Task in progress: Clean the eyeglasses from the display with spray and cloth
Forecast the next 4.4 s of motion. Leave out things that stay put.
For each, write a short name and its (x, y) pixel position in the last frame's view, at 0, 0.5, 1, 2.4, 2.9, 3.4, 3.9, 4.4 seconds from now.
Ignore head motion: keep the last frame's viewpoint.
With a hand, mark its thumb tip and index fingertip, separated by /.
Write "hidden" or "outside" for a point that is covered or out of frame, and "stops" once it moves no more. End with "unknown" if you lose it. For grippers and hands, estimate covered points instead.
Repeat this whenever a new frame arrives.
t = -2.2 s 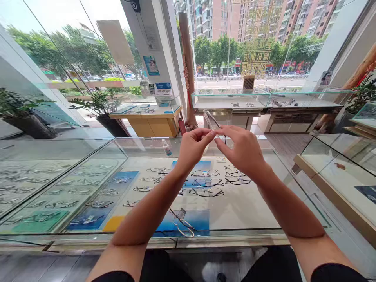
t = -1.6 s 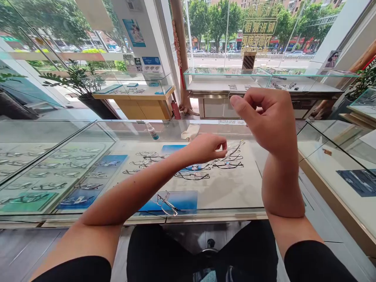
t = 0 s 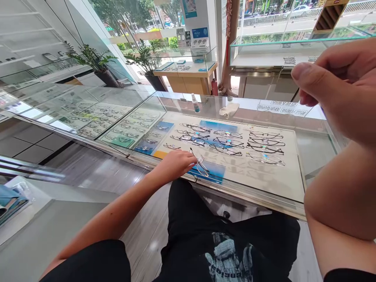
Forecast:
gold-frame eyeglasses with tag: (200, 163) (209, 156) (209, 153) (206, 153) stops
left hand: (194, 164)/(193, 165) (203, 152)/(201, 155) (203, 152)/(202, 154) (196, 138)/(195, 138) (201, 133)/(199, 133) (228, 132)/(228, 133) (228, 125)/(229, 127) (256, 136)/(253, 137)

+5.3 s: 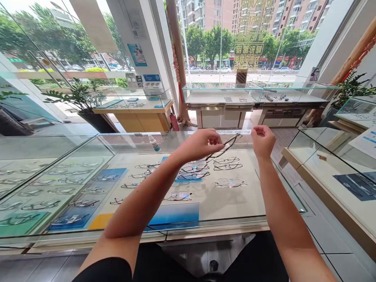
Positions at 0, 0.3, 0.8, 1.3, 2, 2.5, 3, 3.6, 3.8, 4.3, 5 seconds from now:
black-frame eyeglasses: (222, 148) (196, 119) (191, 115) (193, 116) (195, 118) (198, 117) (180, 114) (195, 113) (196, 113) (201, 116) (200, 116)
left hand: (223, 147)/(220, 151) (199, 120)/(195, 125) (194, 115)/(192, 121) (197, 117)/(193, 123) (200, 120)/(195, 124) (201, 119)/(196, 125) (185, 108)/(182, 115) (198, 116)/(192, 122) (200, 118)/(194, 123) (156, 118)/(154, 110) (153, 134)/(150, 135)
right hand: (254, 130)/(253, 129) (244, 136)/(241, 134) (203, 117)/(203, 119) (201, 124)/(203, 128) (202, 116)/(218, 101) (212, 119)/(214, 96) (215, 128)/(210, 118) (192, 131)/(192, 123) (194, 130)/(191, 126) (197, 128)/(194, 122) (197, 129)/(195, 124)

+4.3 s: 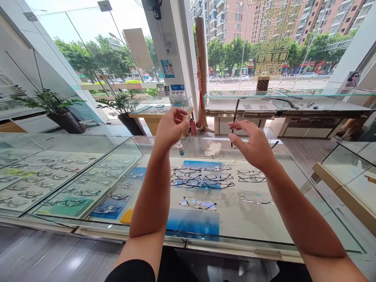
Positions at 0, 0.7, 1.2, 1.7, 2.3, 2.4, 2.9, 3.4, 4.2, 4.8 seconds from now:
black-frame eyeglasses: (236, 123) (235, 123) (236, 123) (235, 124) (238, 123) (237, 124) (227, 131) (236, 124) (240, 124) (240, 123)
small spray bottle: (180, 148) (180, 148) (180, 149) (181, 141) (212, 118) hidden (215, 129) (220, 128) (193, 130) (191, 146)
left hand: (189, 123)/(188, 116) (180, 138)/(177, 138) (185, 149)/(178, 145) (186, 142)/(182, 141) (211, 114)/(217, 124) (201, 103)/(211, 132) (214, 115)/(214, 136) (220, 119)/(216, 140) (199, 133)/(197, 135) (193, 152)/(190, 146)
right hand: (230, 135)/(226, 128) (231, 136)/(227, 131) (230, 136)/(227, 130) (230, 137)/(226, 131) (234, 129)/(227, 132) (233, 130)/(227, 135) (224, 135)/(218, 141) (233, 126)/(225, 131) (240, 121)/(232, 126) (240, 121)/(232, 126)

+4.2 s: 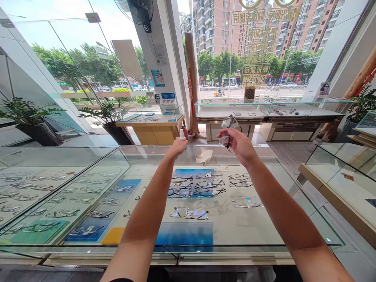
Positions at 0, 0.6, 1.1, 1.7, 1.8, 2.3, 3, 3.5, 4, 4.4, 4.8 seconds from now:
small spray bottle: (183, 139) (182, 155) (182, 155) (182, 154) (182, 154) (182, 154) hidden hidden hidden hidden hidden
beige cleaning cloth: (204, 157) (204, 157) (204, 157) (207, 155) (207, 155) (207, 150) (205, 148) (204, 151) (210, 151) (211, 150) (215, 149)
left hand: (190, 142)/(189, 143) (185, 160)/(181, 155) (194, 148)/(189, 142) (210, 169)/(208, 164) (210, 168)/(208, 163) (203, 145)/(206, 143) (205, 133)/(201, 138) (205, 137)/(200, 141) (209, 137)/(202, 140) (214, 135)/(204, 139) (217, 134)/(208, 138)
right hand: (227, 129)/(221, 134) (227, 129)/(221, 133) (227, 129)/(221, 134) (226, 130)/(220, 135) (226, 130)/(220, 135) (227, 129)/(221, 134) (223, 131)/(217, 137) (221, 132)/(216, 137) stops

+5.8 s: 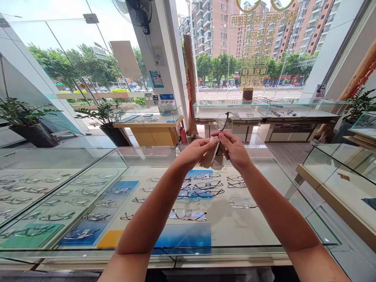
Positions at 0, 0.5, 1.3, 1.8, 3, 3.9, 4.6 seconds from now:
black-frame eyeglasses: (222, 132) (220, 131) (213, 125) (222, 129) stops
beige cleaning cloth: (214, 154) (214, 151) (207, 144) (211, 144) (218, 153) (216, 150) (221, 149)
left hand: (220, 141)/(219, 149) (218, 143)/(216, 141) (212, 136)/(214, 137) (218, 141)/(215, 140) (222, 146)/(222, 150) (222, 137)/(221, 138) (226, 149)/(227, 144)
right hand: (218, 133)/(211, 137) (219, 134)/(212, 138) (213, 142)/(214, 131) (223, 131)/(221, 138) (221, 134)/(219, 136) (221, 133)/(218, 134) (223, 132)/(224, 134)

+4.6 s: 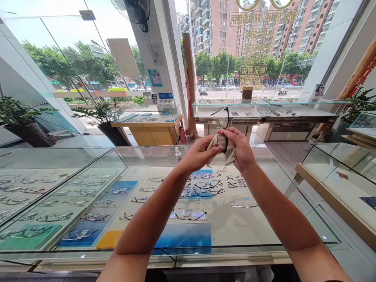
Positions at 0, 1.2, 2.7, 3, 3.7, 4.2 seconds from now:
black-frame eyeglasses: (223, 130) (227, 129) (217, 143) (216, 144) (215, 144) (212, 146)
beige cleaning cloth: (222, 148) (221, 149) (206, 143) stops
left hand: (227, 148)/(228, 143) (215, 136)/(219, 143) (213, 141)/(212, 134) (215, 140)/(212, 135) (219, 140)/(212, 136) (213, 132)/(208, 139)
right hand: (223, 131)/(225, 133) (227, 129)/(228, 131) (216, 143)/(216, 145) (214, 144)/(214, 146) (213, 146)/(212, 145) (208, 148)/(209, 148)

